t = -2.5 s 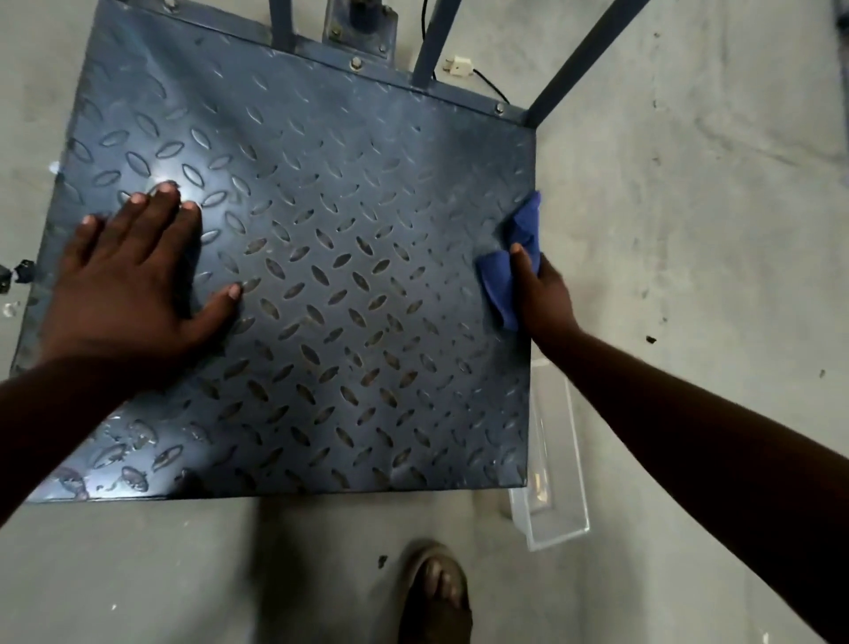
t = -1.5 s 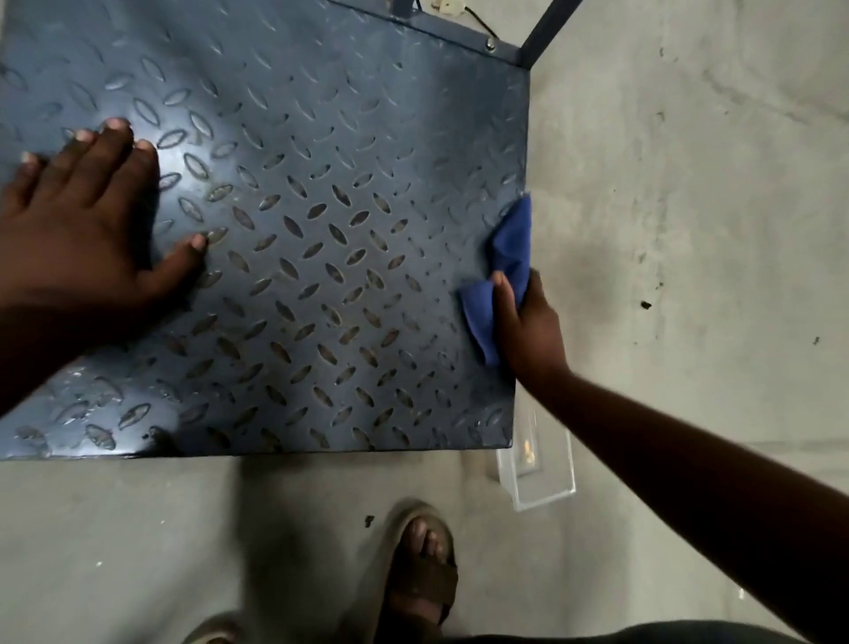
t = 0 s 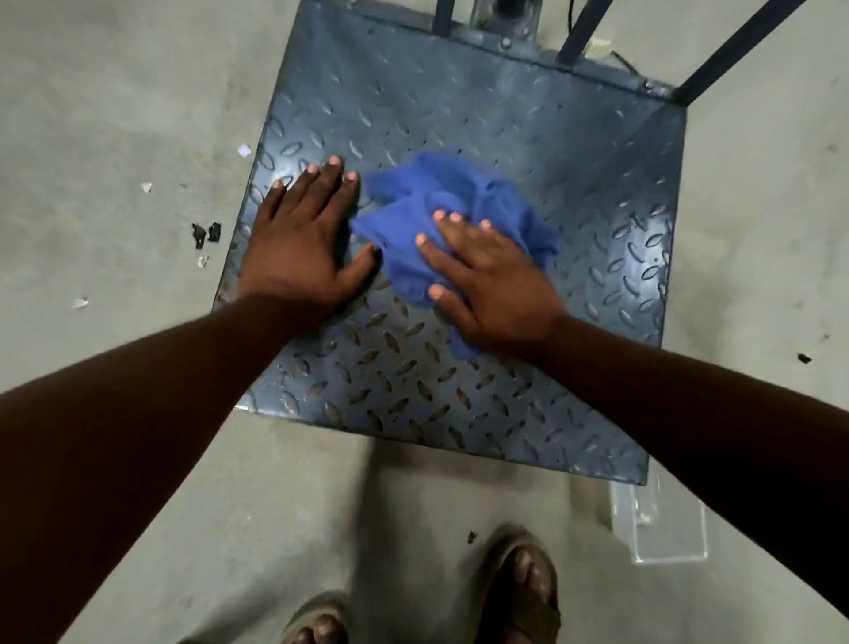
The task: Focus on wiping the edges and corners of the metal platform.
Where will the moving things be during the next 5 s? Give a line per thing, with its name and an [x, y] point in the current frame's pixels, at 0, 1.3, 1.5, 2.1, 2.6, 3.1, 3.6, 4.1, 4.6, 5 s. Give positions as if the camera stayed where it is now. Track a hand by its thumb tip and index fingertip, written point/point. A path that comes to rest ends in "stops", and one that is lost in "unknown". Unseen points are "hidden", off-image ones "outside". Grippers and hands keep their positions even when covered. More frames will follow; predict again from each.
blue cloth: [448, 226] [403, 184] [403, 184] [282, 205] [288, 204] [332, 72] [327, 65] [298, 172] [327, 65] [299, 111]
left hand: [373, 239]/[347, 168] [353, 229]/[325, 169] [369, 183]/[328, 121] [348, 225]/[325, 163] [314, 204]/[275, 137] [360, 60]/[309, 4] [360, 52]/outside [337, 190]/[290, 114] [362, 63]/outside [340, 124]/[303, 60]
right hand: [435, 285]/[427, 233] [496, 223]/[509, 184] [498, 219]/[512, 180] [494, 220]/[519, 174] stops

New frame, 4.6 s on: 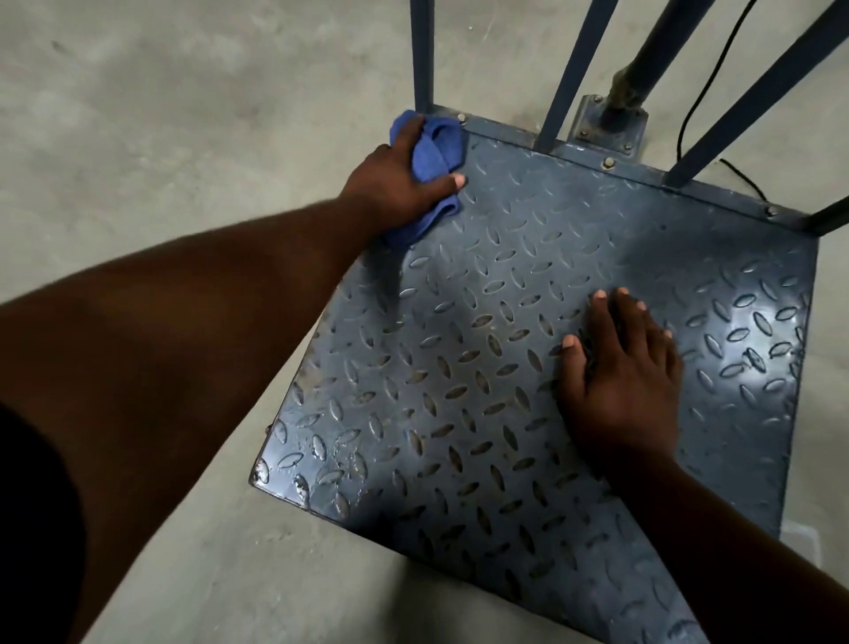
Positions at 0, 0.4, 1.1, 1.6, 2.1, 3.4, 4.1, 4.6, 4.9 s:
blue cloth: [428, 170] [398, 214] [434, 175] [433, 172] [408, 242] [399, 260] [319, 407] [355, 322] [282, 454]
left hand: [463, 174]/[417, 114] [435, 232]/[409, 173] [472, 187]/[440, 129] [471, 175]/[434, 119] [440, 266]/[420, 196] [422, 283]/[407, 221] [349, 430]/[319, 345] [371, 336]/[353, 274] [301, 503]/[299, 429]

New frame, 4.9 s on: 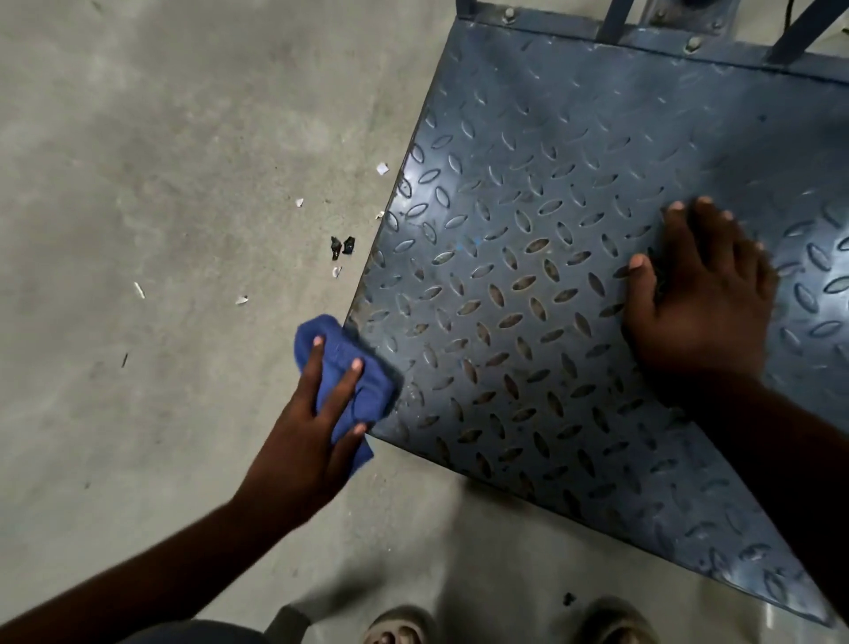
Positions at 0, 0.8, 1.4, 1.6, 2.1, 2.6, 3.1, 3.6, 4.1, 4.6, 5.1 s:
blue cloth: [345, 385] [424, 368] [453, 167] [405, 303] [447, 170] [423, 229] [452, 161] [471, 92] [479, 68] [453, 102] [449, 98]
left hand: [366, 428]/[358, 360] [445, 460]/[489, 408] [500, 208]/[482, 141] [447, 357]/[433, 281] [476, 188]/[447, 119] [455, 253]/[432, 183] [480, 181]/[446, 111] [502, 99]/[461, 49] [512, 50]/[451, 28] [474, 72]/[440, 92] [458, 60]/[448, 97]

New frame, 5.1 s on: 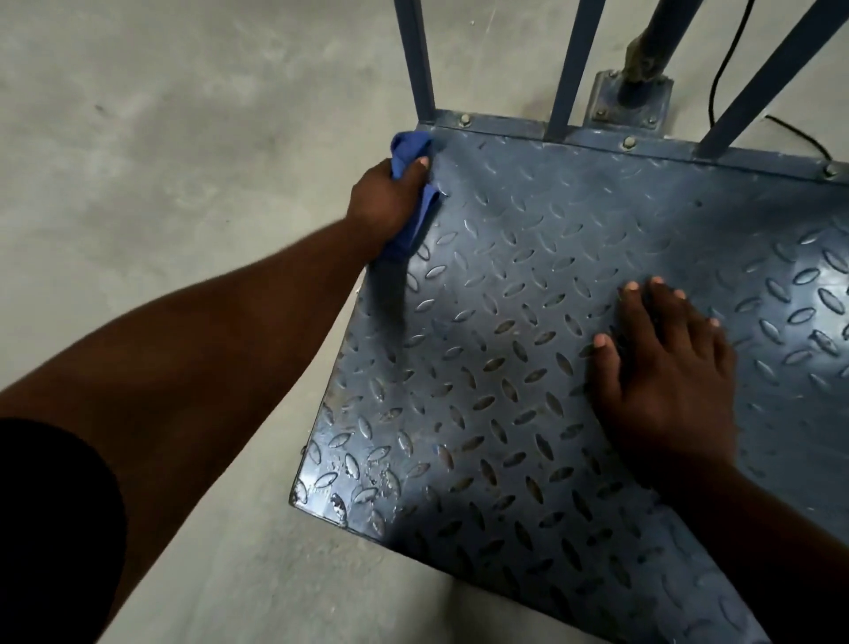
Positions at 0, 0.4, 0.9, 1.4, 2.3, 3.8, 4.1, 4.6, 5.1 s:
blue cloth: [415, 189] [328, 423] [366, 303] [322, 519] [485, 506] [516, 527] [386, 474] [421, 498] [474, 502]
left hand: [421, 158]/[415, 187] [337, 392]/[337, 419] [358, 303]/[362, 317] [307, 528]/[312, 490] [486, 568]/[560, 519] [530, 568]/[594, 543] [398, 536]/[444, 465] [421, 524]/[474, 497] [499, 598]/[537, 486]

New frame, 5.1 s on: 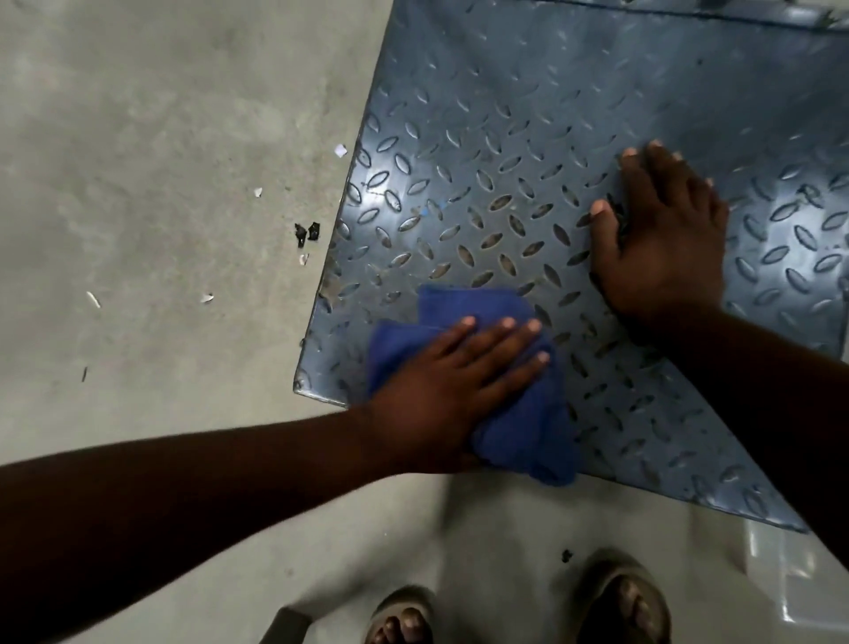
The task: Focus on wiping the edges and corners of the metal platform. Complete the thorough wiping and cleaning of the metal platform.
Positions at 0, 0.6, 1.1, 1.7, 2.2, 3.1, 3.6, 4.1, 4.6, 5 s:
blue cloth: [478, 376] [577, 404] [741, 413] [753, 410] [809, 67] [813, 127] [768, 460] [783, 514] [778, 239] [797, 102]
left hand: [505, 456]/[538, 351] [507, 266]/[483, 209] [518, 276]/[485, 198] [617, 264]/[543, 199] [616, 266]/[545, 198] [645, 294]/[621, 212] [650, 290]/[623, 208] [648, 289]/[623, 206] [645, 294]/[619, 209] [641, 297]/[614, 211]
right hand: [609, 202]/[640, 149] [595, 247]/[616, 174] [732, 466]/[786, 400] [789, 414]/[789, 422] outside [832, 120]/[817, 142] [796, 452]/[768, 447] [806, 510]/[784, 527] [829, 192]/[813, 229] [790, 76]/[842, 59]

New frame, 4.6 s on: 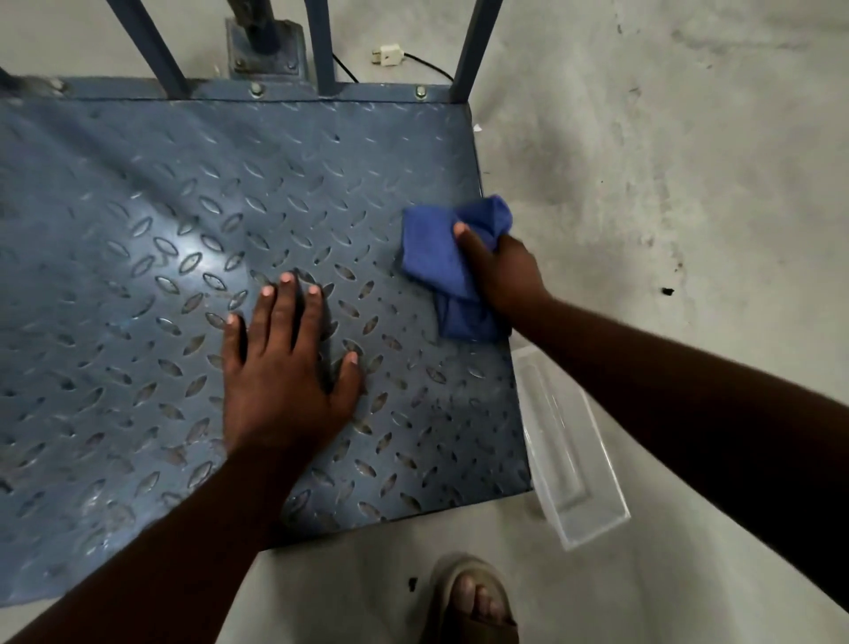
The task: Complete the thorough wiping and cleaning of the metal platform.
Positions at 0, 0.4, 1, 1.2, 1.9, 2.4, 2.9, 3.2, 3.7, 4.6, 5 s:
blue cloth: [454, 263] [424, 158] [342, 138] [357, 145] [410, 156] [441, 132] [351, 144] [346, 113] [279, 178] [252, 168] [250, 123]
right hand: [456, 228]/[473, 249] [399, 146]/[437, 125] [322, 97]/[357, 88] [342, 147]/[362, 104] [405, 142]/[422, 126] [448, 105]/[453, 100] [338, 135]/[363, 97] [351, 94]/[372, 52] [265, 196]/[265, 165] [228, 181]/[258, 123] [226, 122]/[274, 75]

